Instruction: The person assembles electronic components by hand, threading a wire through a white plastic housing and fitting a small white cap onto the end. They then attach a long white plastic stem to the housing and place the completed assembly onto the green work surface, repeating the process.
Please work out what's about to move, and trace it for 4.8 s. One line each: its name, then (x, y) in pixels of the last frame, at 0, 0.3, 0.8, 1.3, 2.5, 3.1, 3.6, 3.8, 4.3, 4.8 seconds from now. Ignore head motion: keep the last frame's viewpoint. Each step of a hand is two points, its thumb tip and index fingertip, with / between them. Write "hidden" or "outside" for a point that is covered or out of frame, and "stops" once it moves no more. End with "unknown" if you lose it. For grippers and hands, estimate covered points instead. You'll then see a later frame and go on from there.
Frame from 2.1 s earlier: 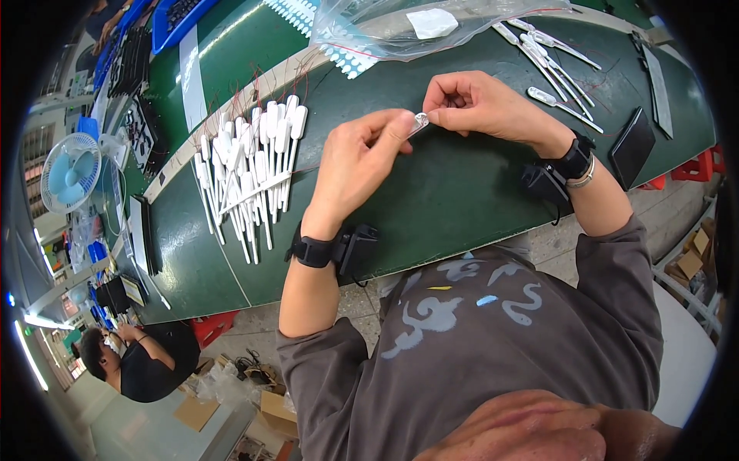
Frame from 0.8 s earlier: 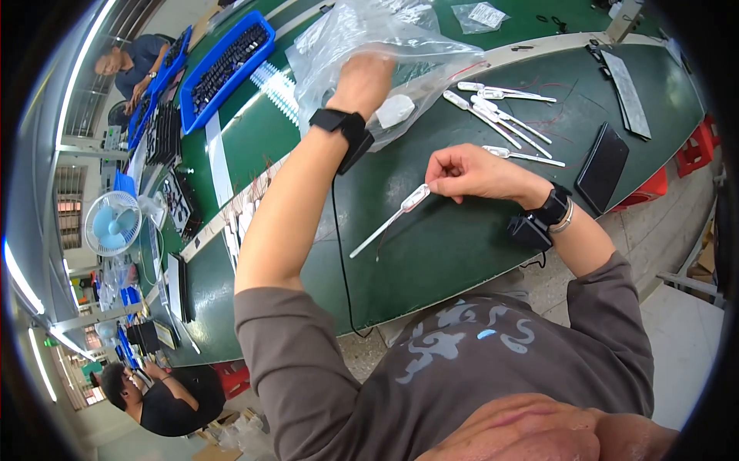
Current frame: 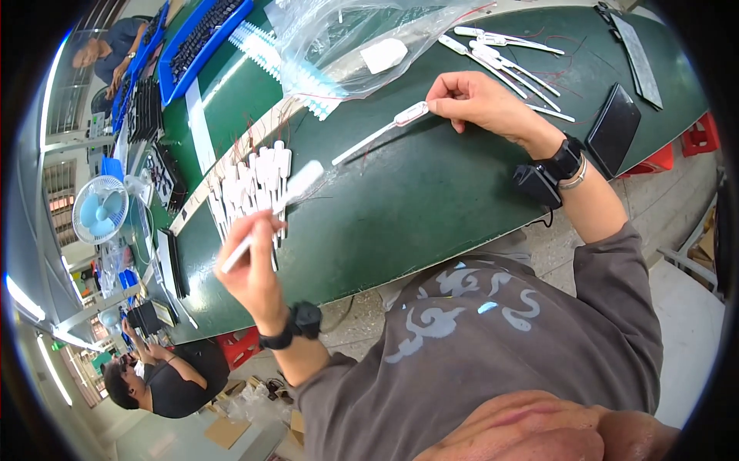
white plastic stem housing with wires: (386, 129) (380, 118) (384, 116) (393, 129) (388, 148) (392, 151) (401, 153) (408, 149) (400, 162) (396, 168)
white plastic stem cover: (275, 211) (323, 225) (341, 215) (385, 148) (386, 146) (391, 149) (399, 150) (407, 146) (399, 159) (395, 165)
left hand: (276, 215)/(275, 202) (296, 236)/(293, 227) (346, 221)/(338, 208) (390, 151)/(383, 135) (391, 156)/(385, 138) (385, 160)/(380, 141) (387, 164)/(385, 144) (390, 167)/(390, 145) (397, 170)/(391, 151) (401, 172)/(393, 158)
right hand: (428, 108)/(432, 114) (429, 98)/(433, 104) (434, 94)/(439, 100) (418, 120)/(423, 125) (414, 135)/(420, 140) (414, 142)/(417, 143) (415, 149)/(418, 147) (417, 155)/(421, 148) (422, 161)/(417, 144) (422, 161)/(415, 147)

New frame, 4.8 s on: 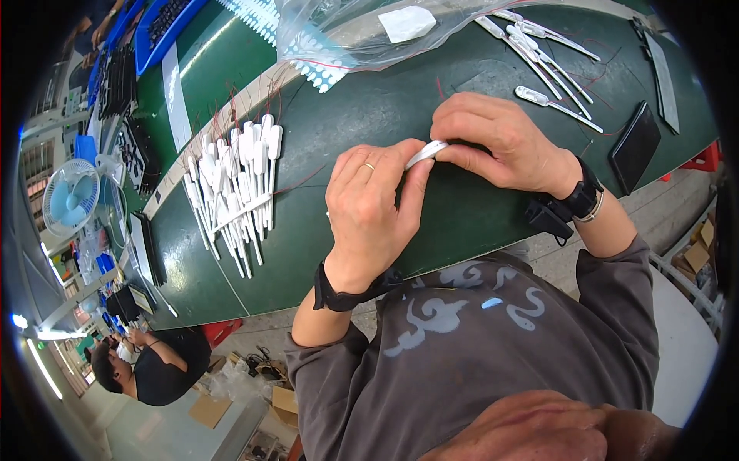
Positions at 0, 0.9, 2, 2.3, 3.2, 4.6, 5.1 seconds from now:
white plastic stem housing with wires: (417, 159) (417, 187) (419, 162) (442, 188) (466, 167) (461, 170) (471, 197)
white plastic stem cover: (416, 156) (413, 184) (417, 159) (440, 188) (466, 167) (460, 166) (469, 193)
left hand: (421, 164)/(415, 147) (415, 150)/(437, 149) (430, 167)/(422, 151) (435, 169)/(440, 156) (440, 187)/(424, 176) (454, 200)/(432, 147) (485, 227)/(465, 142)
right hand: (447, 155)/(443, 138) (449, 154)/(429, 136) (447, 149)/(430, 130) (443, 139)/(421, 136) (461, 155)/(432, 156) (464, 177)/(449, 171) (467, 205)/(452, 193)

